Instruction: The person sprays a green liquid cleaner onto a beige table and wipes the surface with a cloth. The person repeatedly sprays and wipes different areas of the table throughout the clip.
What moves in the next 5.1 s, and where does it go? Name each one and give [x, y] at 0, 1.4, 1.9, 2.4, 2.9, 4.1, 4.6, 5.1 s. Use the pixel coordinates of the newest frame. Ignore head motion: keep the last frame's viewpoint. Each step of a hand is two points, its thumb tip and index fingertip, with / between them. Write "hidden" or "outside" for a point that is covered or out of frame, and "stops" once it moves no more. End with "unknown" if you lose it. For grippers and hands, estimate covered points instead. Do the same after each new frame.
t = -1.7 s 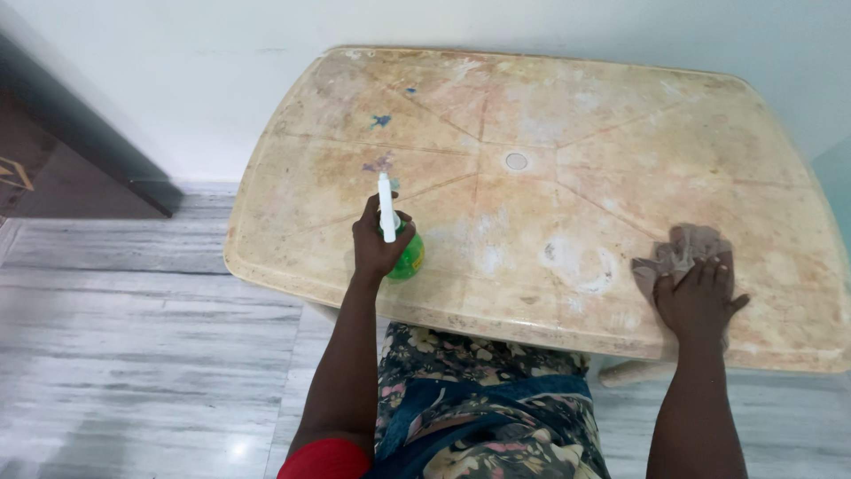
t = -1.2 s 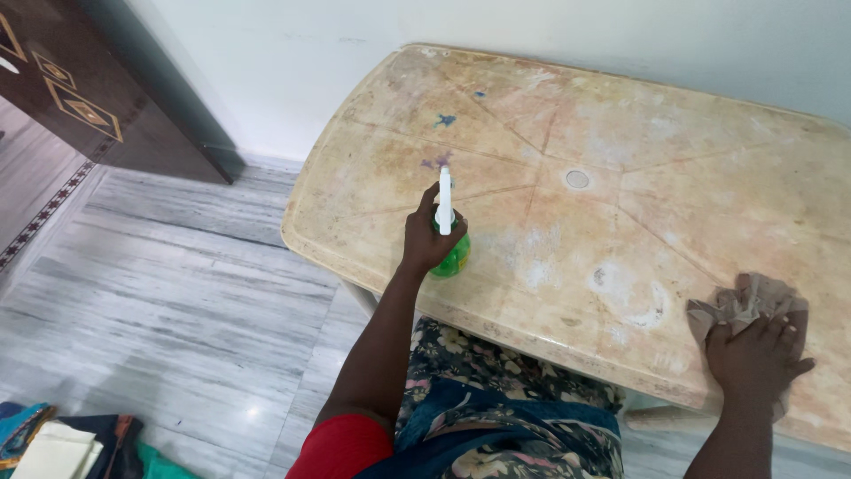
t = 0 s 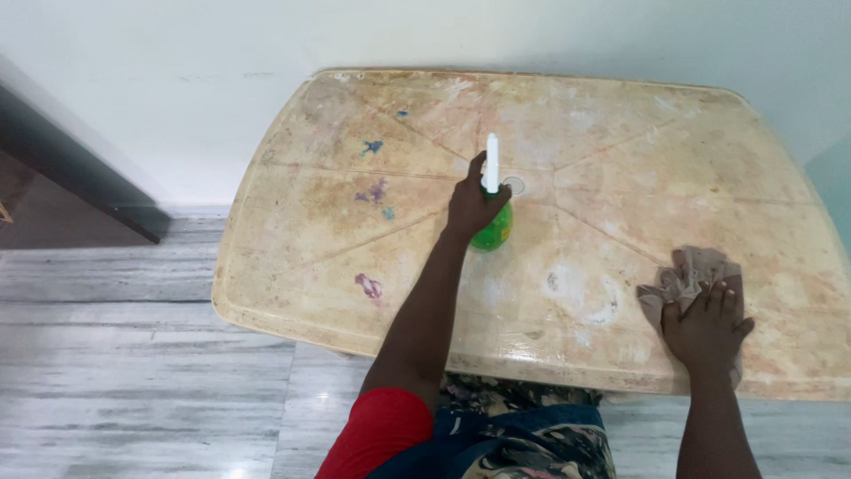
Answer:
green spray bottle with white nozzle: [492, 206] [391, 190] [393, 191] [395, 198] [389, 205] [393, 198] [394, 200] [401, 211]
gray-brown cleaning cloth: [691, 290] [451, 112] [510, 98] [493, 169] [472, 261] [453, 187] [731, 249] [526, 254]
left hand: [511, 192]/[491, 156] [414, 178]/[388, 140] [410, 179]/[385, 144] [410, 182]/[384, 141] [403, 187]/[372, 147] [403, 181]/[384, 143] [407, 184]/[386, 146] [409, 191]/[375, 156]
right hand: [674, 303]/[709, 284] [426, 114]/[445, 93] [498, 104]/[515, 86] unknown

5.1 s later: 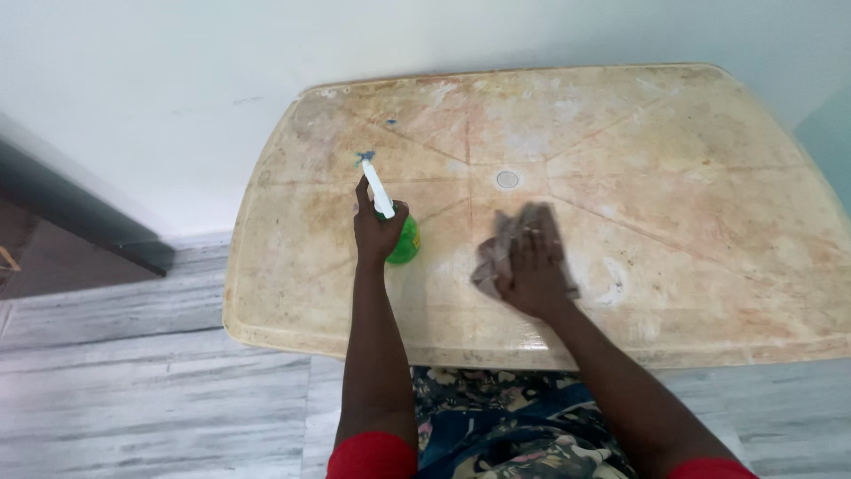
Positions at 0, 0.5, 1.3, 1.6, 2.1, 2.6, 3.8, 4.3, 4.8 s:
green spray bottle with white nozzle: [396, 225] [395, 233] [392, 238] [395, 237] [400, 237] [398, 240] [423, 202] [432, 195] [437, 191]
gray-brown cleaning cloth: [523, 253] [547, 248] [465, 304] [525, 275] [654, 250] [480, 274] [562, 164] [743, 139] [585, 121]
left hand: [402, 205]/[366, 175] [403, 209]/[367, 179] [399, 215]/[362, 185] [400, 217]/[365, 186] [407, 216]/[369, 185] [405, 219]/[371, 189] [427, 186]/[404, 156] [438, 186]/[413, 152] [444, 181]/[418, 147]
right hand: [500, 274]/[520, 237] [538, 268]/[556, 234] [456, 334]/[463, 294] [523, 300]/[538, 265] [624, 266]/[654, 238] [473, 298]/[476, 261] [546, 184]/[558, 156] [714, 145]/[757, 134] [558, 132]/[576, 114]

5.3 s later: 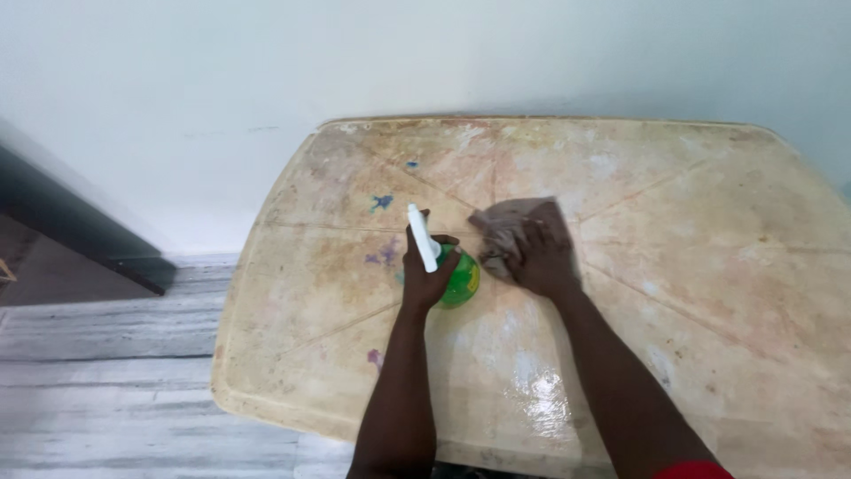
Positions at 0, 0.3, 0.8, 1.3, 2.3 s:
gray-brown cleaning cloth: [520, 236] [728, 278] [686, 266] [549, 219] [626, 258]
right hand: [511, 257]/[518, 230] [697, 279]/[737, 269] [642, 263]/[668, 236] [537, 239]/[553, 208] [592, 259]/[622, 231]

